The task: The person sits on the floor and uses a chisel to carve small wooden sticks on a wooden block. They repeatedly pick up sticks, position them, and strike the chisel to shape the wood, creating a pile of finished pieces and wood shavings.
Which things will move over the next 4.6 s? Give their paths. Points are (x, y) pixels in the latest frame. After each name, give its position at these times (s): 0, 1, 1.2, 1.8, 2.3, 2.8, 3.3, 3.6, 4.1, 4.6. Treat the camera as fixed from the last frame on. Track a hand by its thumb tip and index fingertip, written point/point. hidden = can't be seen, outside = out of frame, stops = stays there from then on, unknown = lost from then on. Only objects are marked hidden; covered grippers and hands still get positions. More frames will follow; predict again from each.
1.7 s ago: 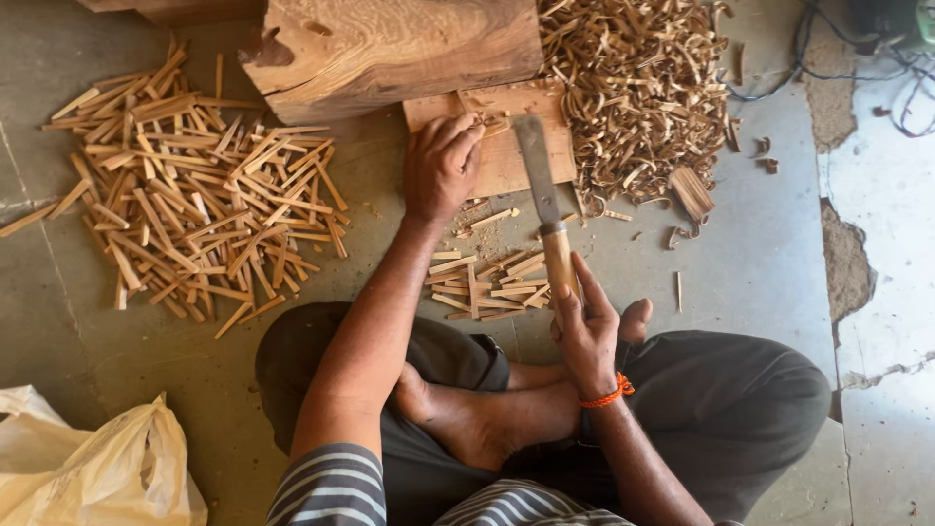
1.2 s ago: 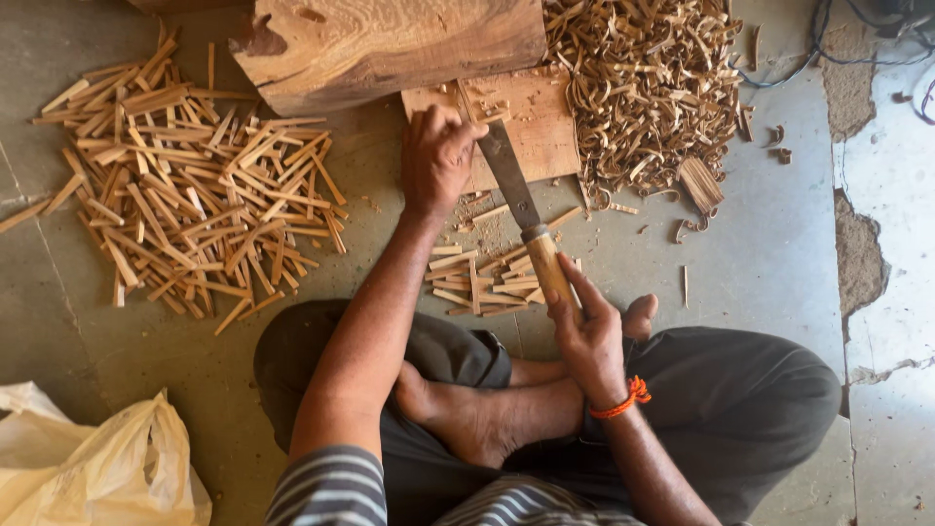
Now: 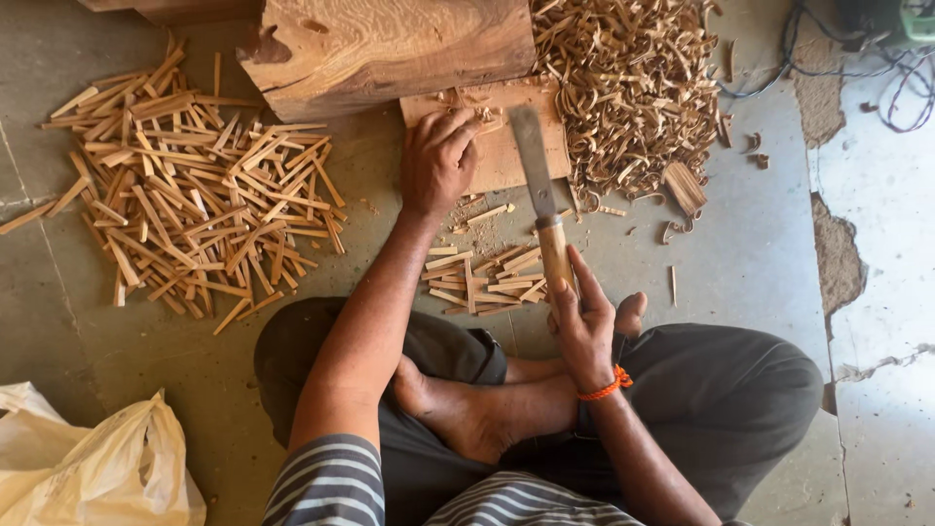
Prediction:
wooden-handled chisel: (546, 215) (537, 214) (553, 253) (556, 257) (557, 254) (547, 260) (544, 234) stops
small wooden stick: (456, 105) (400, 83) (334, 122) (411, 195) hidden hidden hidden hidden hidden hidden
small wooden stick: hidden hidden hidden hidden hidden hidden hidden hidden (477, 206) (442, 109)
left hand: (474, 141)/(474, 124) (398, 115)/(402, 103) (331, 147)/(321, 135) (386, 182)/(379, 166) (278, 180)/(261, 164) (486, 104)/(486, 105) (443, 147)/(448, 131) (464, 255)/(458, 250) (465, 230)/(461, 215) (446, 134)/(440, 132)
right hand: (561, 286)/(571, 249) (557, 288)/(560, 253) (565, 314)/(568, 280) (561, 313)/(570, 281) (561, 310)/(567, 278) (554, 318)/(559, 282) (553, 293)/(559, 263) (568, 289)/(562, 262) (565, 296)/(559, 270) (560, 292)/(560, 265)

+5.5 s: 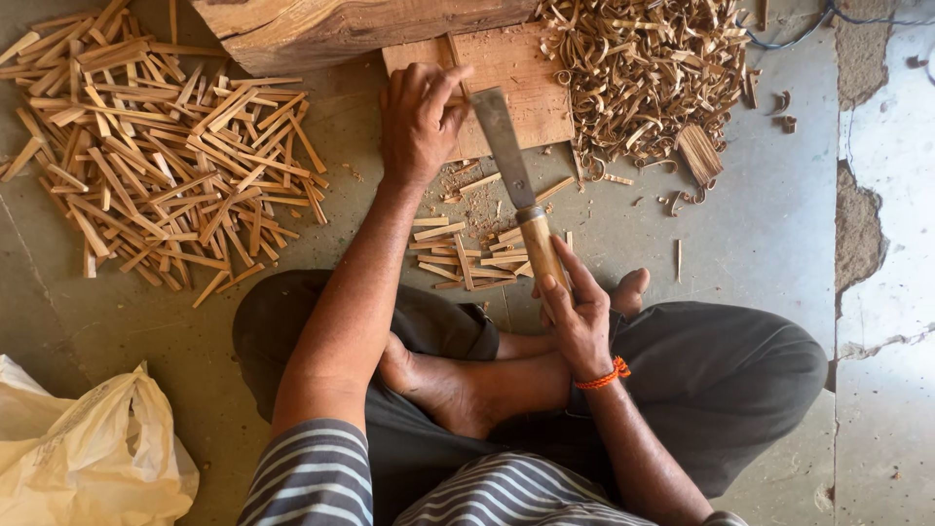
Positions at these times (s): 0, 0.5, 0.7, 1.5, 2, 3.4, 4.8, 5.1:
wooden-handled chisel: (527, 209) (494, 152) (522, 151) (548, 210) (512, 157) (519, 181) (568, 202) (574, 190)
small wooden stick: (457, 64) (458, 63) (458, 63) (474, 60) (471, 60) (476, 51) (448, 74) hidden
left hand: (466, 101)/(464, 72) (466, 101)/(471, 94) (470, 99)/(464, 83) (486, 105)/(479, 88) (479, 104)/(486, 91) (483, 98)/(487, 91) (411, 107)/(408, 83) (292, 172)/(276, 159)
right hand: (546, 281)/(556, 242) (508, 216)/(520, 180) (544, 214)/(547, 178) (563, 283)/(576, 244) (528, 232)/(539, 194) (533, 252)/(546, 212) (574, 264)/(583, 228) (581, 248)/(584, 220)

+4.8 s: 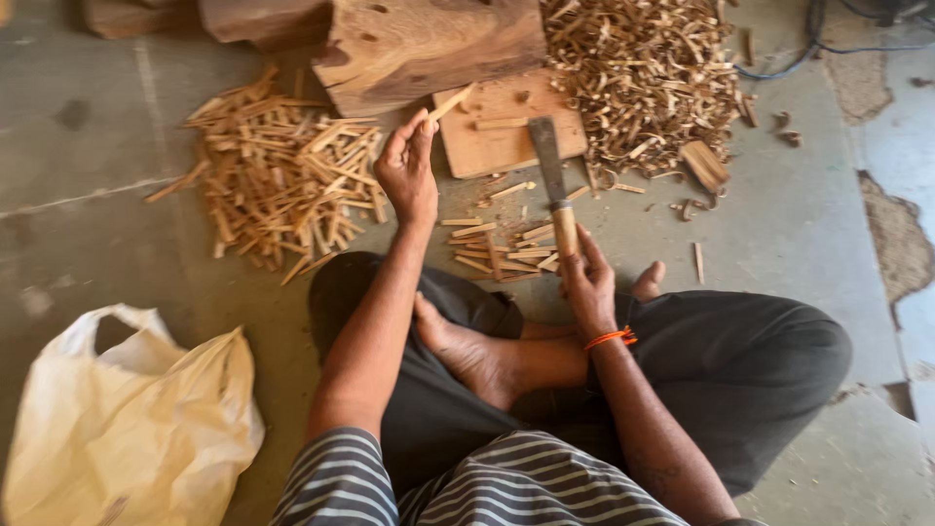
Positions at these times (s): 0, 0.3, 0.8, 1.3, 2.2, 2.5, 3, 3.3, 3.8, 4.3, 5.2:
wooden-handled chisel: (560, 203) (566, 196) (560, 201) (565, 198) (565, 179) (557, 186) (560, 185) (562, 191) (566, 190) (556, 195) (527, 187)
small wooden stick: hidden hidden hidden hidden hidden hidden (488, 163) (467, 150) (469, 116) (466, 102) (468, 103)
left hand: (425, 128)/(422, 113) (343, 183)/(333, 175) (474, 95)/(464, 90) (513, 120)/(524, 107) (475, 190)/(469, 174) (480, 190)/(474, 187) (497, 176)/(477, 134) (465, 149)/(457, 127) (473, 133)/(474, 126) (473, 121)/(470, 112) (477, 125)/(473, 111)
right hand: (570, 253)/(578, 226) (577, 242)/(580, 224) (562, 249)/(569, 231) (578, 236)/(579, 223) (597, 216)/(594, 203) (587, 228)/(581, 215) (596, 228)/(585, 213) (590, 233)/(585, 219) (590, 235)/(588, 220) (571, 246)/(580, 220) (545, 235)/(552, 209)

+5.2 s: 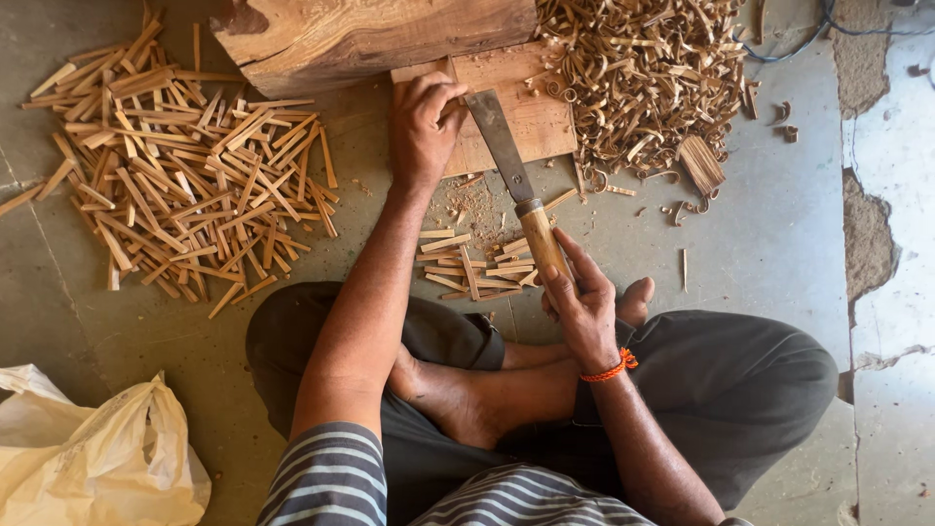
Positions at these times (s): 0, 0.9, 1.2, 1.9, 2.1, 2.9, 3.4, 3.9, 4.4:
wooden-handled chisel: (527, 205) (535, 177) (569, 215) (584, 224) (588, 217) (587, 225) stops
small wooden stick: (453, 75) (441, 75) (440, 71) (366, 155) stops
small wooden stick: hidden hidden hidden hidden hidden (442, 224) (476, 224) (450, 198) (476, 111)
left hand: (464, 106)/(460, 90) (454, 94)/(443, 84) (424, 79)/(419, 66) (452, 118)/(457, 103) (450, 138)/(448, 118) (438, 226)/(441, 211) (470, 237)/(467, 231) (444, 206)/(439, 194) (485, 148)/(483, 111)
right hand: (548, 270)/(556, 231) (546, 248)/(557, 212) (575, 281)/(587, 246) (587, 284)/(598, 250) (593, 276)/(599, 242) (589, 279)/(596, 246) stops

